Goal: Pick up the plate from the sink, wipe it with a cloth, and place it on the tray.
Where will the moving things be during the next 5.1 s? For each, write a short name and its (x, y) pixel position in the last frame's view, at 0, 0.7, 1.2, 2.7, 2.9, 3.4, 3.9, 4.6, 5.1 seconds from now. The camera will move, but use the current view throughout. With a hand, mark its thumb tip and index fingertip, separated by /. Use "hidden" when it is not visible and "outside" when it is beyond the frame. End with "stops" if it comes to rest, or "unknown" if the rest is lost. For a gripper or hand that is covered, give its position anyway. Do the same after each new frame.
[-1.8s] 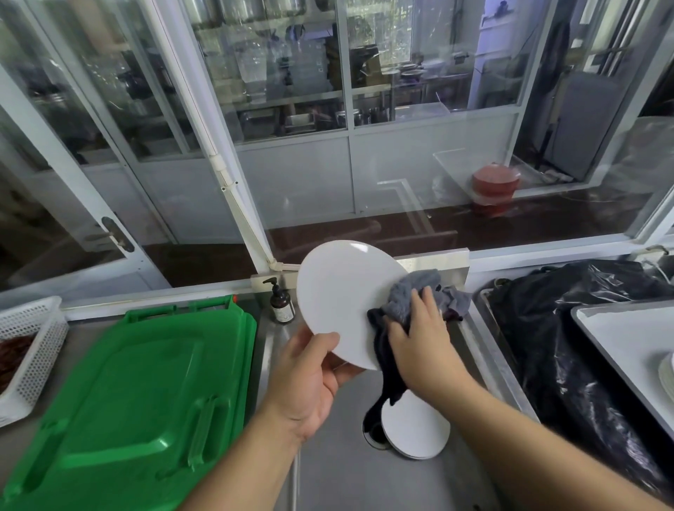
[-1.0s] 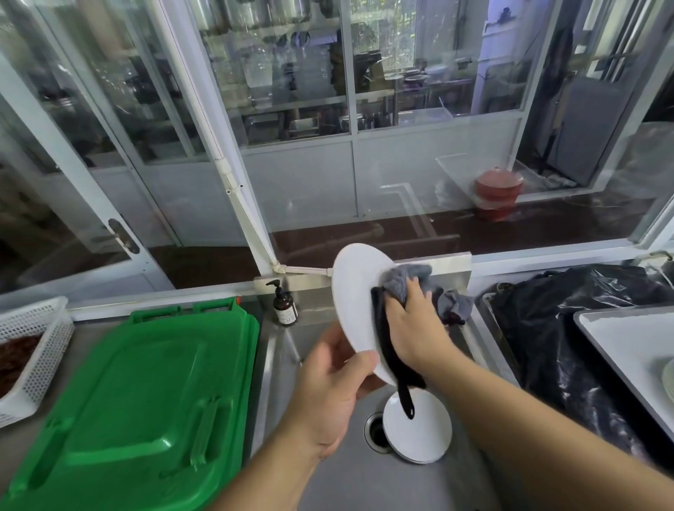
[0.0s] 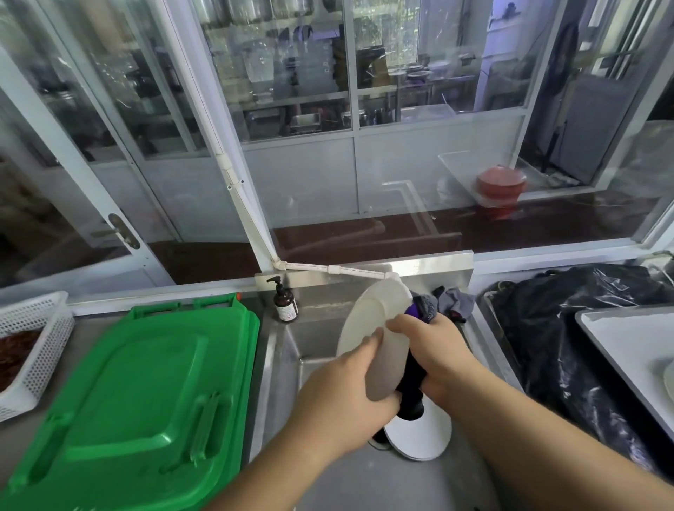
white round plate: (375, 337) (364, 340) (353, 344) (360, 316) (368, 325) (370, 335) (367, 320) (359, 306) (365, 331)
gray and black cloth: (415, 353) (434, 367) (429, 359) (416, 333) (420, 341) (429, 326) (420, 331) (404, 325) (421, 321)
left hand: (403, 389)/(387, 317) (311, 333)/(325, 330) (307, 335)/(318, 324) (322, 308)/(331, 308) (335, 322)/(340, 317) (325, 296)/(341, 298) (337, 317)/(346, 313) (327, 308)/(344, 304) (307, 293)/(325, 296)
right hand: (389, 328)/(385, 324) (416, 307)/(395, 313) (419, 325)/(402, 331) (414, 290)/(403, 298) (421, 299)/(411, 309) (415, 282)/(404, 299) (418, 285)/(408, 298) (410, 282)/(403, 295) (403, 278)/(397, 299)

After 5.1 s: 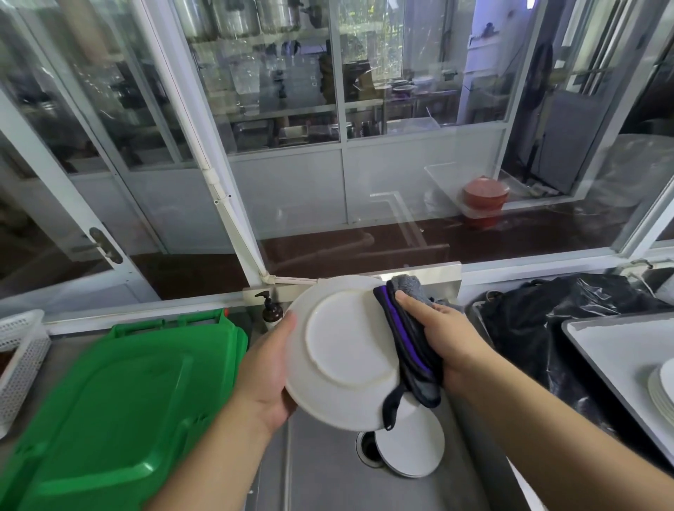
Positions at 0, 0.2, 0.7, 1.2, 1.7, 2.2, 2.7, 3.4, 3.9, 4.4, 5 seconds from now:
white round plate: (356, 351) (350, 335) (354, 336) (343, 315) (384, 355) (348, 323) (375, 361) (372, 344) (421, 347) (483, 376) outside
gray and black cloth: (413, 339) (403, 341) (411, 343) (375, 333) (382, 309) (373, 360) (362, 313) (414, 361) (491, 379) (564, 442) outside
left hand: (297, 313)/(315, 315) (297, 321)/(312, 314) (310, 338)/(324, 326) (334, 331)/(353, 317) (365, 356)/(373, 345) (339, 338)/(351, 329) (363, 356)/(374, 344) (376, 388)/(404, 334) (368, 337)/(364, 317) (414, 357)/(433, 349) (586, 491)/(628, 498)
right hand: (394, 295)/(388, 317) (399, 294)/(397, 312) (408, 297)/(402, 315) (351, 346)/(352, 302) (370, 275)/(363, 278) (374, 340)/(360, 327) (351, 289)/(338, 282) (396, 316)/(395, 329) (469, 345)/(463, 344) (541, 391)/(534, 392) outside

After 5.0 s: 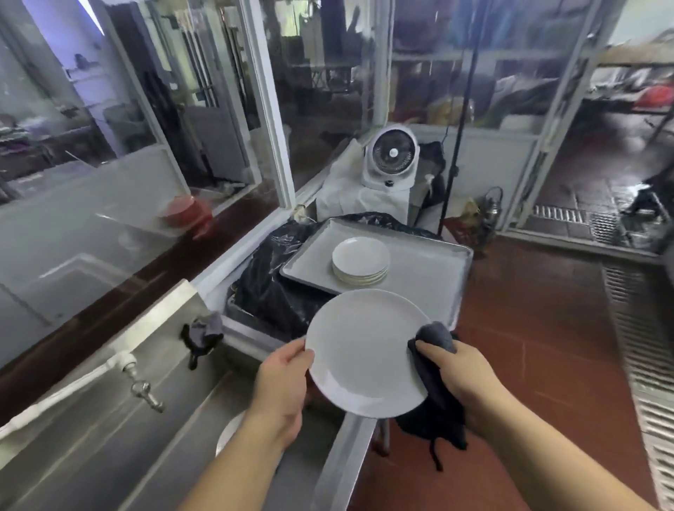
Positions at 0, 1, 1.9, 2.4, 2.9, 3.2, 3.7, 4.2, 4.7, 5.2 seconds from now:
white round plate: (370, 353) outside (605, 242) (534, 212) (457, 228) (421, 233) (379, 235) (369, 243) stops
gray and black cloth: (434, 388) outside (664, 274) (574, 219) (487, 223) (448, 225) (401, 227) (391, 238) (386, 237) (397, 234)
left hand: (311, 356)/(325, 339) (627, 322)/(645, 314) (560, 232)/(575, 225) (511, 219)/(507, 212) (435, 246)/(433, 243) (402, 255)/(399, 250) (365, 263)/(365, 253) (352, 268)/(356, 258) (355, 267)/(351, 262) (367, 267)/(353, 271)
right hand: (417, 344)/(415, 350) outside (648, 249)/(650, 261) (555, 204)/(559, 211) (466, 218)/(474, 221) (430, 222)/(440, 222) (385, 226)/(393, 224) (377, 234)/(383, 235) (375, 236)/(380, 231) (387, 229)/(393, 231)

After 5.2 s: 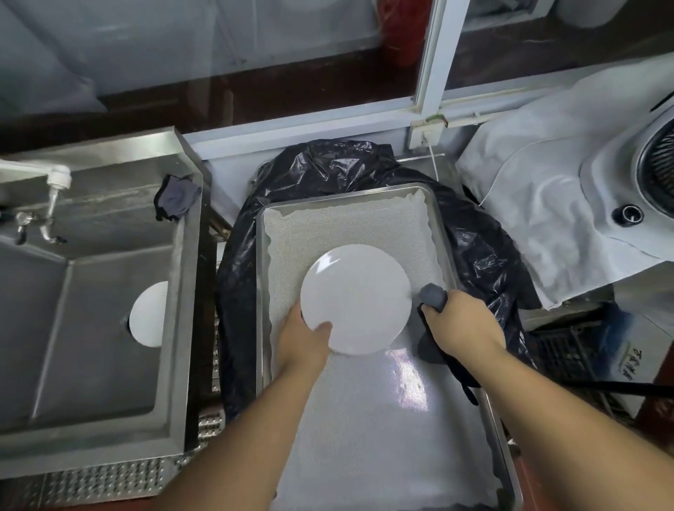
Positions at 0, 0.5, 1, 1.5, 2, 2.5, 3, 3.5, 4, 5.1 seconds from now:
white round plate: (356, 299) (364, 278) stops
gray and black cloth: (434, 327) (426, 362) (267, 462) outside outside outside outside outside (85, 365) (166, 344)
left hand: (326, 320)/(312, 299) (312, 377)/(294, 352) outside/(182, 481) outside outside outside outside outside (26, 387)/(41, 378) (128, 328)/(134, 320)
right hand: (430, 301)/(440, 314) (416, 335)/(427, 353) (259, 451)/(276, 461) outside outside outside outside outside (94, 331)/(94, 346) (166, 320)/(175, 322)

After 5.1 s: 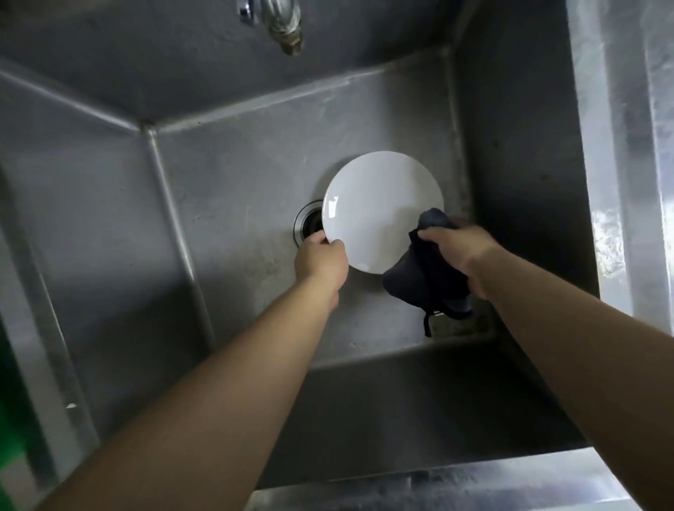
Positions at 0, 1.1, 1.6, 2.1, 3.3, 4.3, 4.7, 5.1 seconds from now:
gray and black cloth: (428, 272) (440, 315) (470, 406) hidden hidden hidden hidden hidden
white round plate: (382, 211) (361, 237) (314, 316) outside hidden hidden hidden hidden
left hand: (335, 249)/(346, 235) (333, 264)/(328, 248) (279, 369)/(255, 325) unknown
right hand: (416, 230)/(422, 231) (438, 265)/(443, 278) (509, 355)/(488, 325) unknown

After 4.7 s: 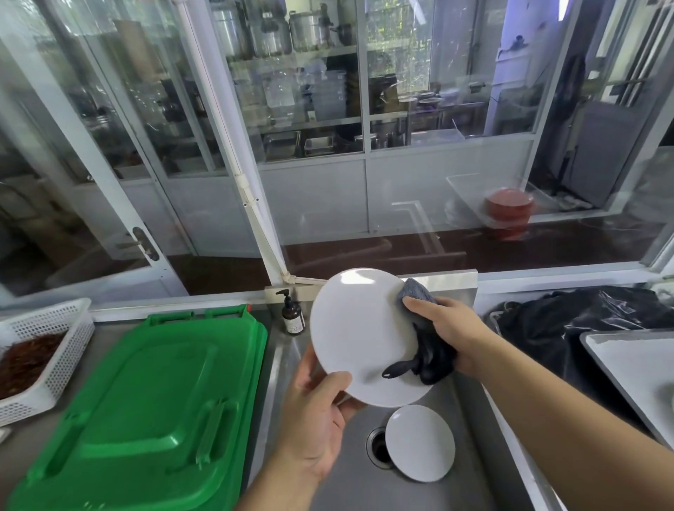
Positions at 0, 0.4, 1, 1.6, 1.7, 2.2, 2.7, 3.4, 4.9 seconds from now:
gray and black cloth: (425, 335) (430, 341) (410, 356) (413, 325) (412, 328) (417, 340) (411, 323) (423, 319) (416, 338)
white round plate: (373, 337) (378, 358) (362, 342) (369, 347) (365, 336) (366, 340) (363, 320) (374, 337) (373, 313)
left hand: (356, 382)/(341, 335) (333, 341)/(348, 350) (341, 355)/(346, 346) (322, 329)/(337, 336) (317, 326)/(330, 329) (326, 324)/(334, 321) (317, 307)/(331, 316) (333, 307)/(343, 318) (345, 319)/(347, 316)
right hand: (401, 302)/(404, 309) (396, 309)/(403, 312) (401, 316)/(404, 325) (393, 288)/(409, 297) (400, 287)/(412, 299) (402, 301)/(408, 307) (405, 286)/(412, 294) (399, 287)/(409, 287) (414, 300)/(415, 308)

